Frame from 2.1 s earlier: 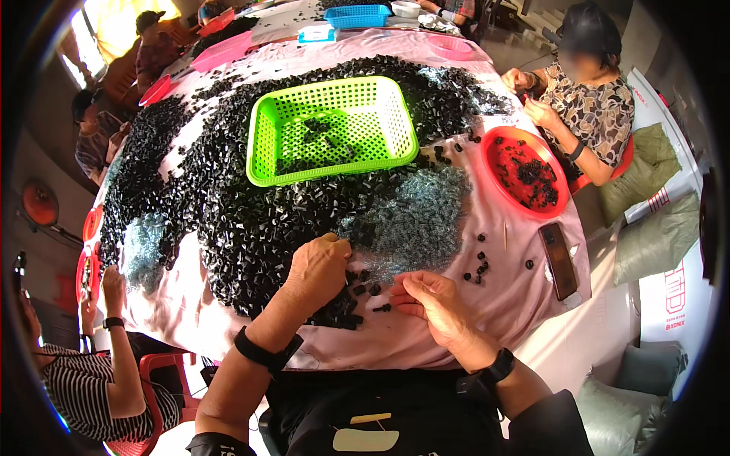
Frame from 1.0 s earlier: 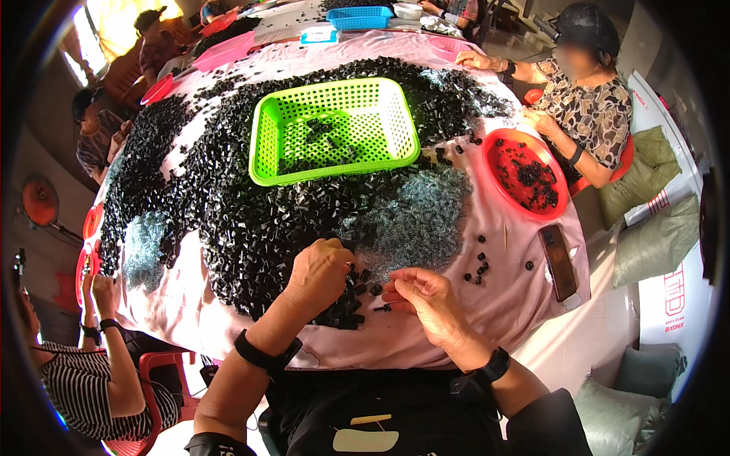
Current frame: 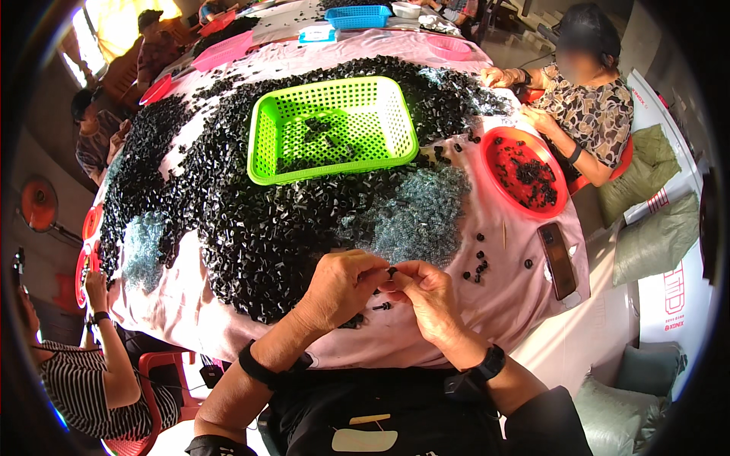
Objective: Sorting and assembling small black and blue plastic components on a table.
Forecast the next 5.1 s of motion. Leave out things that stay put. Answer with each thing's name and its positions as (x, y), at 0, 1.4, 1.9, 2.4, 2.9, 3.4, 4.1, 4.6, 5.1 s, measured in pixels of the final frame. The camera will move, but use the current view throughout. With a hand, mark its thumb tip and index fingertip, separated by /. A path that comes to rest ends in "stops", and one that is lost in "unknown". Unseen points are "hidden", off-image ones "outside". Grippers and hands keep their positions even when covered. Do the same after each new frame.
left hand: (380, 273)/(383, 264) (359, 272)/(361, 267) (345, 254)/(350, 248) (350, 268)/(354, 267) (348, 275)/(354, 271) (353, 277)/(356, 272) (339, 256)/(342, 253) (331, 243)/(335, 242) (335, 253)/(341, 249)

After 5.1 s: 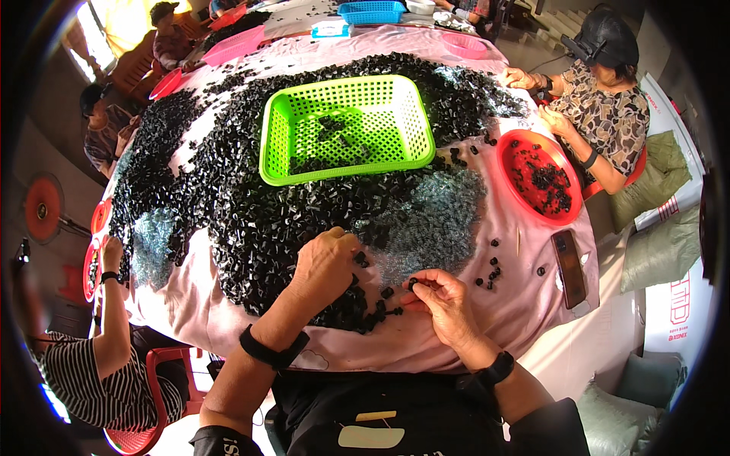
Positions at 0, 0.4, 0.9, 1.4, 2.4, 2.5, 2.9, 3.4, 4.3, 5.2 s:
left hand: (347, 255)/(354, 251) (362, 269)/(368, 263) (394, 276)/(400, 264) (394, 284)/(400, 265) (399, 291)/(404, 261) (399, 291)/(405, 262) (401, 293)/(406, 264) (403, 292)/(408, 265) (392, 275)/(396, 268) (397, 297)/(401, 274)
right hand: (416, 286)/(411, 277) (415, 285)/(411, 276) (405, 282)/(402, 275) (405, 278)/(399, 273) (408, 278)/(398, 277) (409, 278)/(398, 278) (408, 280)/(398, 277) (408, 280)/(399, 275) (403, 280)/(391, 279) (403, 279)/(392, 279)

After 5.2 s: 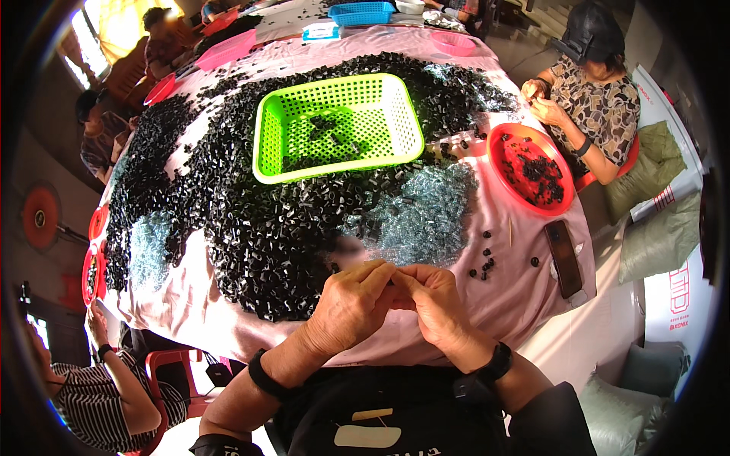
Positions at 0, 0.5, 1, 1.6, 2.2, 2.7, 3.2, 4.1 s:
small black plastic cap: hidden hidden hidden (394, 264) (408, 271) (402, 277) (394, 283) (399, 274)
left hand: (390, 289)/(394, 266) (366, 233)/(364, 203) (359, 241)/(362, 228) (390, 270)/(388, 261) (373, 282)/(374, 277) (375, 277)/(374, 272) (389, 275)/(390, 271) (319, 259)/(324, 255)
right hand: (396, 271)/(386, 273) (413, 271)/(398, 273) (418, 269)/(405, 271) (403, 271)/(398, 261) (413, 275)/(405, 261) (406, 281)/(399, 268) (400, 284)/(392, 273) (404, 281)/(398, 267)

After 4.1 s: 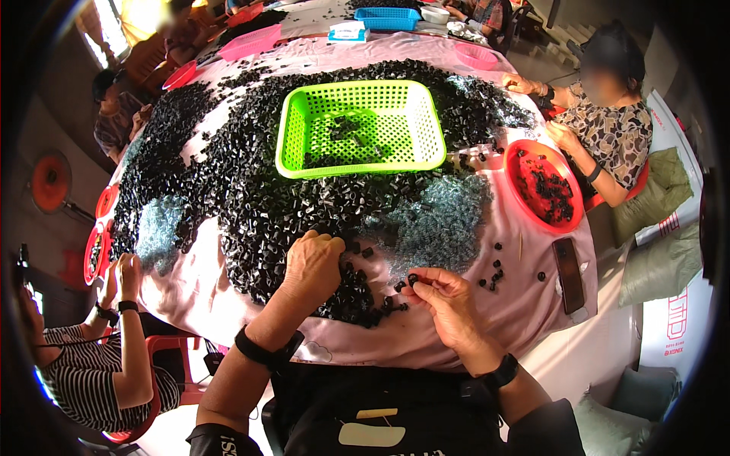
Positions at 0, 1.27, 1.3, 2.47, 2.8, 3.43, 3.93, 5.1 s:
left hand: (334, 257)/(338, 254) (372, 267)/(376, 264) (378, 269)/(383, 264) (406, 296)/(414, 259) (409, 299)/(414, 264) (401, 293)/(408, 262) (398, 288)/(406, 264) (371, 261)/(374, 254)
right hand: (416, 285)/(412, 271) (411, 286)/(407, 275) (411, 285)/(406, 275) (410, 276)/(402, 274) (410, 275)/(402, 273) (406, 276)/(395, 278) (411, 274)/(399, 276) (418, 278)/(409, 277)

